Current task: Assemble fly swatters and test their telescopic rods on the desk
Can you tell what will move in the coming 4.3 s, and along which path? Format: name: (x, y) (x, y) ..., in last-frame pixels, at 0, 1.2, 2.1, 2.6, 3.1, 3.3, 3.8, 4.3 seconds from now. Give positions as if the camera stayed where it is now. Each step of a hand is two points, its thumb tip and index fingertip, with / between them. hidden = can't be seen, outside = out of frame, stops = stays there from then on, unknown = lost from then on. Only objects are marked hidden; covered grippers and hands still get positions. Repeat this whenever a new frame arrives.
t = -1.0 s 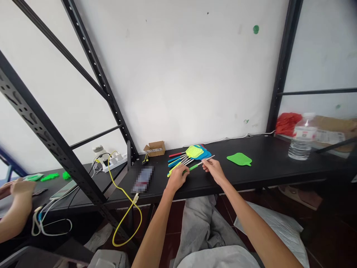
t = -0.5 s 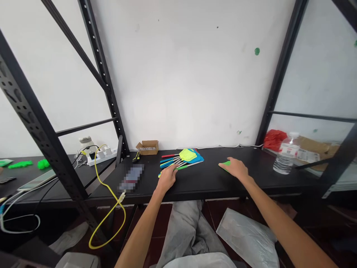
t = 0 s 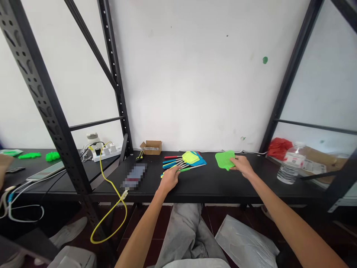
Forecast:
green fly swatter head: (225, 159) (219, 163) (217, 163) (196, 154) (195, 158) stops
telescopic rod with green grip: (183, 170) (187, 170) (188, 172) (178, 166) (176, 164) hidden hidden hidden
left hand: (179, 172)/(182, 169) (177, 171)/(182, 170) (181, 175)/(186, 172) (179, 170)/(180, 167) (181, 171)/(175, 160) (181, 170)/(175, 158) (183, 168)/(178, 157) (184, 168)/(180, 158)
right hand: (228, 161)/(228, 162) (217, 167)/(220, 168) (215, 169)/(214, 168) (210, 166)/(206, 169) stops

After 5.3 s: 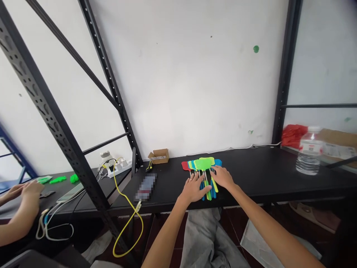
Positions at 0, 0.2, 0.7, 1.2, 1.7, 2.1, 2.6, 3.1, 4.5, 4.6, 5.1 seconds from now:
green fly swatter head: (205, 162) (207, 163) (209, 162) (198, 163) (189, 162) (184, 162) stops
telescopic rod with green grip: (208, 188) (208, 188) (186, 180) stops
bunch of colorful fly swatters: (202, 174) (202, 175) (198, 173) (190, 173) (184, 173) (179, 172) stops
yellow telescopic fly swatter: (208, 173) (208, 174) (225, 167) (205, 169) (210, 170) (214, 171) (209, 169) (210, 170) (214, 175) (213, 173) (211, 167)
left hand: (209, 186)/(204, 175) (206, 183)/(201, 175) (198, 182)/(190, 173) (217, 190)/(208, 175) (201, 189)/(197, 176) (197, 184)/(193, 175) (213, 175)/(214, 183) (212, 178)/(213, 186) (187, 195)/(183, 204) (185, 192)/(183, 198) (195, 175)/(195, 174)
right hand: (211, 172)/(211, 168) (206, 175)/(204, 171) (215, 175)/(217, 167) (207, 173)/(203, 167) unknown

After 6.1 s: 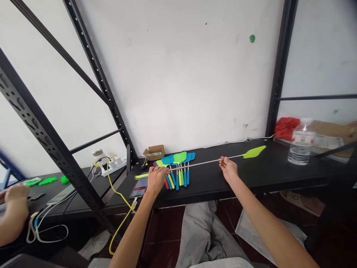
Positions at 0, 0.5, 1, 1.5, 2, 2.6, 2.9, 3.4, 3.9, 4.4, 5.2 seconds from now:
yellow telescopic fly swatter: (202, 163) (196, 164) (195, 167) (178, 169) (176, 171) (177, 172) (184, 172) (194, 168) (204, 167) stops
left hand: (169, 171)/(169, 171) (159, 171)/(159, 170) (189, 178)/(191, 173) (179, 166)/(184, 174) (174, 168)/(177, 171) (179, 171)/(180, 173) (174, 169)/(179, 172) (175, 168)/(182, 173) (178, 168)/(185, 175) (174, 170)/(178, 180) (180, 169)/(182, 181)
right hand: (223, 157)/(222, 158) (223, 156)/(222, 157) (224, 157)/(224, 158) (211, 161)/(211, 162) (216, 158)/(213, 160) (212, 160)/(208, 164) (218, 158)/(215, 162) (215, 159)/(212, 163) (219, 158)/(215, 163) (218, 159)/(215, 163) (217, 158)/(209, 161)

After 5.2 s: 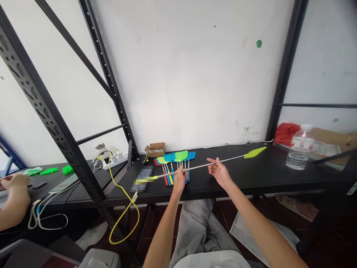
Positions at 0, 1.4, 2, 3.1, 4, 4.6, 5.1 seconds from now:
yellow telescopic fly swatter: (202, 166) (192, 167) (192, 169) (182, 174) (208, 162) (206, 167) (210, 167)
left hand: (182, 166)/(183, 178) (176, 166)/(177, 176) (177, 167)/(177, 178) (186, 167)/(187, 179) (179, 167)/(177, 178) (191, 175)/(189, 180) (195, 178)/(193, 180)
right hand: (218, 158)/(210, 160) (229, 158)/(223, 157) (240, 159)/(233, 166) (206, 166)/(205, 173) (233, 156)/(230, 164) (221, 160)/(220, 172) (214, 164)/(212, 171)

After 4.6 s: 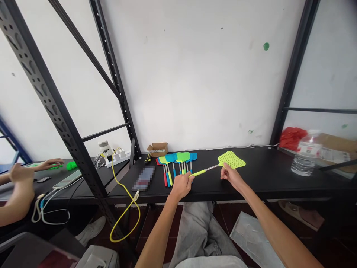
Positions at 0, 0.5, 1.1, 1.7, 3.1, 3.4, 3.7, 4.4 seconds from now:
yellow telescopic fly swatter: (211, 168) (215, 169) (222, 165) stops
blue telescopic fly swatter: (191, 165) (191, 165) (191, 165) (191, 165) (213, 168) (207, 171) (203, 176) (210, 175)
left hand: (194, 176)/(191, 181) (197, 179)/(195, 181) (196, 180)/(194, 180) (193, 178)/(188, 182) (190, 176)/(188, 186) (198, 181)/(194, 187) (204, 178)/(200, 183) (211, 175)/(210, 186)
right hand: (225, 163)/(223, 175) (218, 166)/(215, 173) (221, 166)/(221, 163) (225, 173)/(223, 163) (218, 162)/(216, 164) (208, 163)/(207, 167) (202, 166)/(201, 171) (211, 163)/(210, 168)

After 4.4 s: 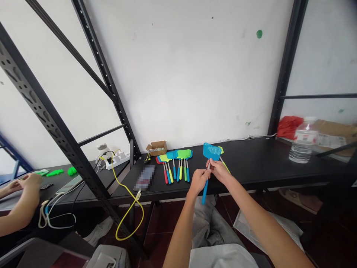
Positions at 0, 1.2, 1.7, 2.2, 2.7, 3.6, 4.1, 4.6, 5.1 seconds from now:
blue telescopic fly swatter: (209, 170) (210, 176) (209, 178) (209, 177) (209, 176) (208, 175) (207, 174) (209, 174) (212, 177)
left hand: (210, 170)/(209, 180) (213, 176)/(211, 187) (212, 179)/(211, 189) (211, 178)/(210, 188) (208, 178)/(210, 187) (208, 177)/(209, 186) (208, 175)/(209, 184) (210, 175)/(210, 186) (213, 176)/(212, 187)
right hand: (210, 158)/(208, 163) (213, 156)/(213, 160) (215, 155)/(213, 157) (215, 156)/(213, 157) (215, 156)/(214, 157) (212, 158)/(209, 160) stops

